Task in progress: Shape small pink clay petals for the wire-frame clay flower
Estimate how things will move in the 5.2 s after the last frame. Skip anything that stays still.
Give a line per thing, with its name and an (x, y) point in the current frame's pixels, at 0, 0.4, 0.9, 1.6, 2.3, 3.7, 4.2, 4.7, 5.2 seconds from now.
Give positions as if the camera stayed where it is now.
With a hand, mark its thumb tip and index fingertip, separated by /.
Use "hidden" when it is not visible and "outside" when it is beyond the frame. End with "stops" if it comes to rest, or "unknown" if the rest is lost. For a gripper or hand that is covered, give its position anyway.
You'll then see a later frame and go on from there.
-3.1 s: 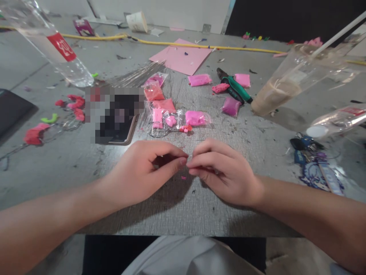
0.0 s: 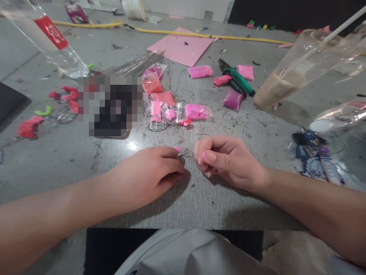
small pink clay petal: hidden (186, 152) (190, 167) (192, 171) (192, 173) (194, 187) (194, 186) (194, 182) (193, 186)
tiny pink clay bit: (204, 154) (214, 153) (200, 180) (195, 174) hidden hidden hidden hidden hidden
left hand: (179, 173)/(186, 177) (187, 157)/(186, 157) (188, 173)/(192, 167) (191, 177)/(194, 174) (190, 180)/(194, 178) (195, 189)/(197, 193) (191, 192)/(195, 192) (195, 194)/(194, 188) (193, 194)/(188, 189)
right hand: (203, 158)/(206, 166) (212, 156)/(209, 171) (199, 186)/(208, 192) (191, 177)/(197, 181) (189, 179)/(198, 184) (198, 193)/(210, 200) (198, 190)/(208, 197) (197, 186)/(209, 197) (199, 188)/(205, 197)

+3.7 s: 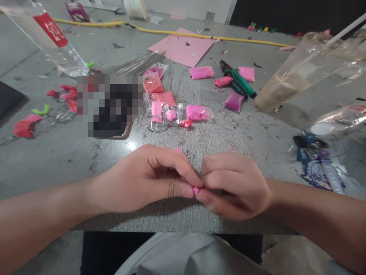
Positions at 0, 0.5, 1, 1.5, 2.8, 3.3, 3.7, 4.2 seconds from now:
small pink clay petal: (196, 190) (196, 189) (196, 186) (195, 189) hidden hidden hidden (175, 164)
left hand: (197, 192)/(199, 197) (193, 196)/(197, 196) (197, 198)/(196, 192) (195, 198)/(190, 193) (167, 152)/(172, 157) (168, 156)/(177, 159) (166, 162)/(177, 170) (170, 149)/(181, 149)
right hand: (200, 198)/(212, 205) (200, 194)/(210, 201) (199, 189)/(212, 201) (201, 192)/(207, 201) (196, 151)/(202, 160) (197, 154)/(205, 164) (197, 155)/(203, 165) (196, 157)/(205, 167)

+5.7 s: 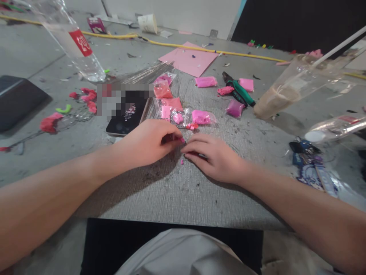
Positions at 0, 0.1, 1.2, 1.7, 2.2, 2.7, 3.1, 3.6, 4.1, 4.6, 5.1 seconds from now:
small pink clay petal: (182, 162) (182, 162) (182, 162) (182, 162) (182, 162) (182, 162) (182, 162) (182, 162) (182, 162) (186, 154) (191, 146)
small pink clay lump: (182, 140) (182, 140) (194, 145) (179, 138) hidden hidden hidden hidden hidden hidden hidden
tiny pink clay bit: hidden hidden hidden hidden hidden hidden hidden (194, 158) (202, 154) (209, 150) (217, 146)
left hand: (179, 143)/(180, 143) (180, 142)/(181, 143) (196, 150)/(193, 147) (181, 143)/(183, 143) (179, 139)/(182, 142) (196, 155)/(193, 163) (193, 156)/(193, 162) (194, 157)/(189, 164) (179, 149)/(190, 153) (174, 157)/(185, 163) (188, 148)/(190, 150)
right hand: (188, 154)/(182, 157) (191, 149)/(187, 150) (196, 150)/(195, 155) (201, 143)/(200, 148) (195, 146)/(196, 149) (195, 162)/(189, 159) (197, 160)/(188, 159) (194, 161)/(193, 156) (209, 141)/(213, 136) (208, 143)/(209, 143) (214, 146)/(211, 149)

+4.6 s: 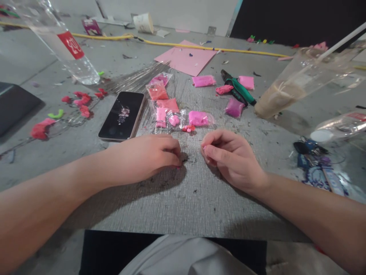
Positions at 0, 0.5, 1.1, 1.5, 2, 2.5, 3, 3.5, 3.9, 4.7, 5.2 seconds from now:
small pink clay petal: (182, 159) (186, 151) (195, 162) (197, 164) (196, 161) (194, 156) (196, 158) (197, 178) (196, 175) (197, 183) (198, 183)
tiny pink clay bit: (205, 156) (213, 152) (201, 172) (202, 172) (193, 170) (196, 176) (201, 184) (207, 197) (203, 181) hidden hidden
left hand: (170, 162)/(182, 169) (182, 154)/(185, 155) (195, 165)/(196, 171) (197, 167)/(197, 171) (195, 163)/(196, 164) (193, 160)/(194, 160) (196, 161)/(197, 166) (198, 186)/(198, 184) (197, 183)/(201, 183) (197, 189)/(205, 190) (196, 188)/(204, 191)
right hand: (204, 148)/(205, 148) (210, 152)/(207, 154) (201, 177)/(202, 183) (203, 177)/(205, 186) (196, 171)/(201, 180) (197, 168)/(205, 181) (202, 183)/(200, 184) (212, 197)/(200, 192) (203, 184)/(206, 191) (200, 188)/(208, 194) (200, 188)/(207, 195)

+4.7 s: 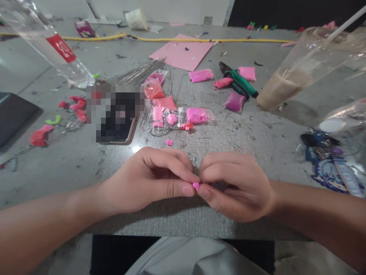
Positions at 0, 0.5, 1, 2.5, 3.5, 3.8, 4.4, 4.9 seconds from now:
small pink clay petal: (196, 186) (196, 185) (195, 188) (194, 187) (182, 167) stops
small pink clay lump: (169, 142) (169, 142) (169, 142) (169, 142) (169, 142) (177, 143) (187, 157) hidden
left hand: (196, 192)/(203, 193) (195, 190)/(203, 194) (195, 191)/(199, 193) (190, 184)/(193, 189) (167, 145)/(170, 138) (178, 148)/(176, 146) (190, 161)/(187, 160) (177, 151)/(177, 151)
right hand: (198, 190)/(207, 197) (198, 191)/(207, 197) (198, 192)/(203, 199) (201, 192)/(206, 196) (203, 148)/(199, 147) (199, 155)/(195, 152) (191, 161)/(192, 164) (198, 150)/(198, 157)

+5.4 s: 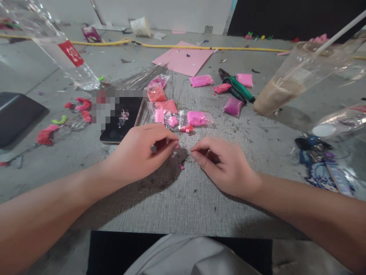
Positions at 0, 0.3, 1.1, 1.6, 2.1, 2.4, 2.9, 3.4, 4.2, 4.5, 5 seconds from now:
tiny pink clay bit: hidden hidden (189, 164) (189, 171) (196, 161) (201, 157) (191, 168) hidden hidden hidden hidden
left hand: (178, 146)/(179, 146) (188, 161)/(186, 171) (190, 165)/(187, 174) (189, 171)/(186, 179) (183, 166)/(184, 168) (178, 166)/(182, 163) (187, 167)/(187, 174) (183, 168)/(183, 173) (177, 167)/(183, 166) (177, 167)/(183, 169) (182, 159)/(183, 163)
right hand: (193, 156)/(192, 158) (196, 167)/(182, 168) (194, 168)/(189, 168) (193, 172)/(193, 174) (192, 166)/(197, 163) (195, 159)/(202, 162) (193, 171)/(193, 170) (191, 171)/(190, 173) (196, 163)/(191, 165) (195, 162)/(196, 168) (191, 166)/(190, 171)

